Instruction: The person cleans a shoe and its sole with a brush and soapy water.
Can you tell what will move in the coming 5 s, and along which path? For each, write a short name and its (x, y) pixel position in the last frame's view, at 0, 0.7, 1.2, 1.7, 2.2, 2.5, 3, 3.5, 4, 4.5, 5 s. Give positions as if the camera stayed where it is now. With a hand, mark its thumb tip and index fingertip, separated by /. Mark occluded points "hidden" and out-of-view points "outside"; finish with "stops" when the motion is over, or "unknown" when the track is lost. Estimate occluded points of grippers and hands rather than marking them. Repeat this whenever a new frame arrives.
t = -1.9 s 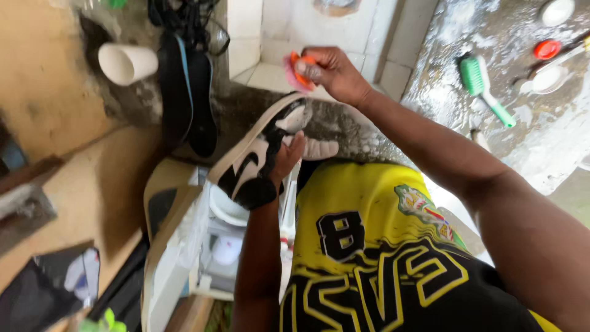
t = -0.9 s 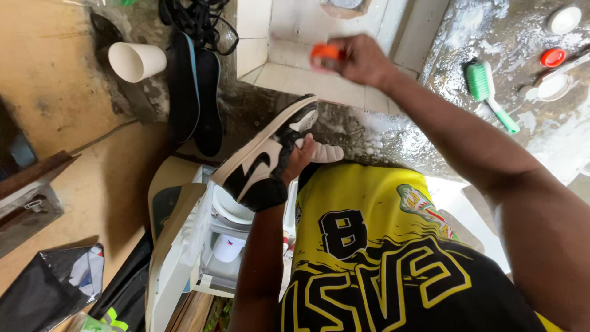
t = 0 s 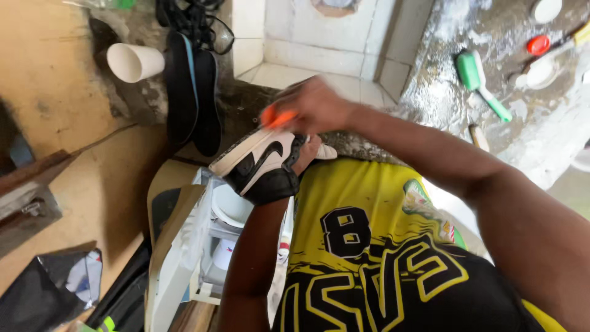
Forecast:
black and white high-top sneaker: (260, 162) (258, 148) (261, 145) (260, 153) (272, 155) (271, 160) (273, 145) (293, 99) (287, 91) (284, 95) (280, 91)
orange scrub brush with pink bristles: (277, 117) (327, 77) (340, 68) (311, 79) (315, 91) (318, 100) (316, 96) (337, 119) (312, 95) (310, 89) (300, 125)
left hand: (308, 131)/(309, 122) (307, 132)/(312, 125) (303, 123)/(317, 116) (298, 131)/(314, 124) (305, 139)/(301, 131) (314, 141)/(321, 133) (313, 140)/(306, 128) (302, 135)/(304, 128) (275, 111)/(285, 108) (278, 103)/(287, 112) (275, 103)/(281, 103)
right hand: (282, 128)/(278, 118) (313, 88)/(314, 80) (321, 79)/(321, 77) (314, 84)/(317, 87) unknown

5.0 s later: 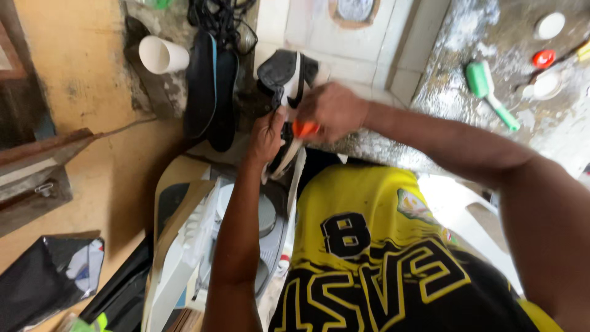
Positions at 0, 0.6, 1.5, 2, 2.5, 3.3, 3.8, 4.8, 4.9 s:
black and white high-top sneaker: (287, 97) (287, 105) (289, 90) (292, 84) (285, 97) (297, 106) (285, 109) (279, 106) (279, 111)
orange scrub brush with pink bristles: (305, 128) (313, 93) (304, 118) (298, 134) (326, 66) (348, 57) (322, 85) (315, 102) (318, 90)
left hand: (281, 107)/(287, 110) (282, 112)/(287, 112) (277, 99)/(281, 107) (284, 87)/(288, 90) (279, 101)/(281, 102) (281, 101)/(278, 95) (290, 104)/(288, 104) (276, 101)/(276, 101) (275, 102)/(276, 102)
right hand: (317, 118)/(307, 114) (313, 103)/(316, 93) (317, 45)/(331, 37) (302, 143)/(307, 129) (311, 84)/(318, 77) (343, 56)/(343, 67) (317, 108)/(321, 101) (315, 120)/(312, 115) (319, 114)/(317, 112)

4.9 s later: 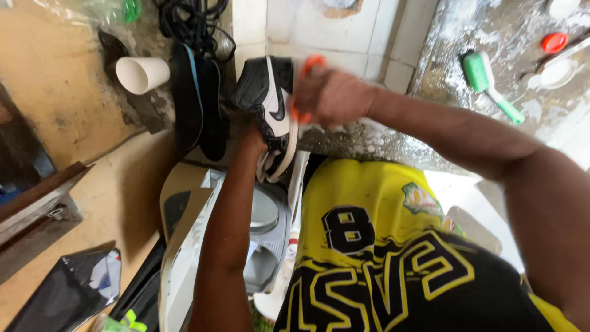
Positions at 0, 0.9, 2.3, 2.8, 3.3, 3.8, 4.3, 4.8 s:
black and white high-top sneaker: (273, 109) (280, 106) (301, 113) (306, 111) (306, 101) (310, 123) (320, 121) (313, 132)
orange scrub brush with pink bristles: (306, 89) (314, 56) (305, 42) (353, 81) (363, 67) (379, 87) (369, 165) (361, 163)
left hand: (268, 100)/(270, 99) (279, 104)/(282, 103) (305, 127)/(291, 102) (304, 130)/(298, 104) (316, 86)/(309, 93) (318, 112)/(308, 112) (328, 137)/(312, 132) (311, 153)/(298, 123)
right hand: (309, 114)/(306, 113) (311, 38)/(318, 50) (301, 45)/(310, 44) (336, 69)/(345, 72) (364, 69)/(375, 84) (358, 124)/(367, 108) (366, 177)/(372, 160) (360, 172)/(370, 157)

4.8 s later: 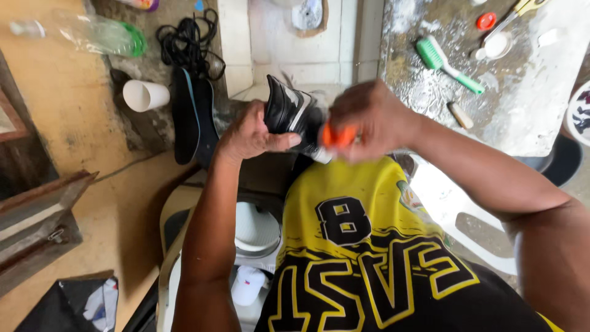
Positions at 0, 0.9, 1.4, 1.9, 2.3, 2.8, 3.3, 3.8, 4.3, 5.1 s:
black and white high-top sneaker: (295, 120) (259, 125) (280, 121) (286, 125) (284, 127) (277, 123) (268, 114) (259, 110) (252, 129) (256, 126)
orange scrub brush with pink bristles: (338, 136) (334, 89) (330, 104) (326, 87) (321, 84) (307, 62) (308, 106) (301, 90) (293, 126) (287, 78)
left hand: (295, 137)/(282, 116) (266, 114)/(256, 132) (276, 110)/(283, 104) (278, 113)/(279, 109) (277, 114)/(280, 111) (274, 113)/(280, 112) (259, 101)/(268, 93) (258, 103)/(267, 100) (249, 118)/(257, 116) (253, 122)/(260, 117)
right hand: (337, 140)/(348, 133) (327, 83)/(330, 85) (326, 93)/(335, 97) (309, 74)/(318, 75) (307, 70)/(319, 73) (306, 56)/(316, 65) (311, 78)/(315, 85) (302, 78)/(304, 82) (292, 121)/(299, 115) (286, 85)/(295, 82)

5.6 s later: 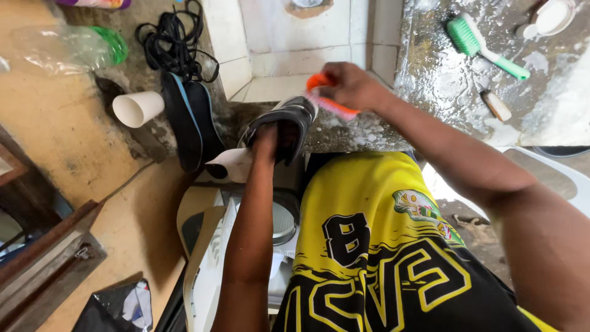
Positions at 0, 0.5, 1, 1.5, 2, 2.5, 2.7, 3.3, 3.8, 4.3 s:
black and white high-top sneaker: (280, 127) (285, 132) (292, 141) (307, 148) (293, 136) (298, 148) (288, 155) (294, 139) (281, 123) (296, 124)
orange scrub brush with pink bristles: (328, 95) (300, 73) (367, 83) (341, 85) (327, 87) (317, 99) (291, 133) (337, 104) (349, 92) (404, 107)
left hand: (281, 119)/(288, 119) (286, 117)/(290, 118) (314, 139)/(316, 133) (321, 136)/(322, 130) (304, 131)/(304, 126) (308, 129)/(308, 121) (311, 124)/(310, 116) (306, 128)/(303, 118) (301, 147)/(285, 122) (298, 151)/(292, 122)
right hand: (308, 90)/(320, 86) (295, 75)/(311, 70) (360, 83)/(365, 85) (329, 106)/(336, 100) (321, 87)/(327, 91) (306, 116)/(314, 103) (289, 151)/(286, 139) (329, 123)/(338, 105) (350, 93)/(358, 84) (428, 93)/(439, 84)

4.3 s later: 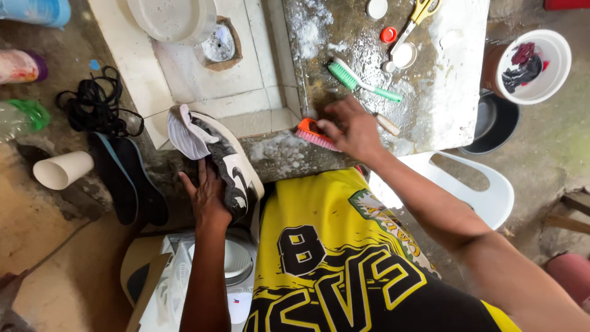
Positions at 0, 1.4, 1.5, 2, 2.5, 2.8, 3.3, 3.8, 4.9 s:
black and white high-top sneaker: (226, 166) (219, 183) (221, 181) (222, 179) stops
small red cleaning piece: hidden (270, 174) (264, 173) (233, 158) (229, 150) (234, 153) (234, 156) (234, 159) (233, 153)
left hand: (233, 192)/(222, 165) (215, 180)/(216, 166) (216, 176)/(217, 163) (210, 165)/(222, 158) stops
right hand: (329, 120)/(335, 112) (270, 177)/(264, 170) (266, 177)/(261, 169) (233, 158)/(234, 157) (231, 148)/(235, 148) (233, 148)/(237, 148) (235, 150)/(238, 152) stops

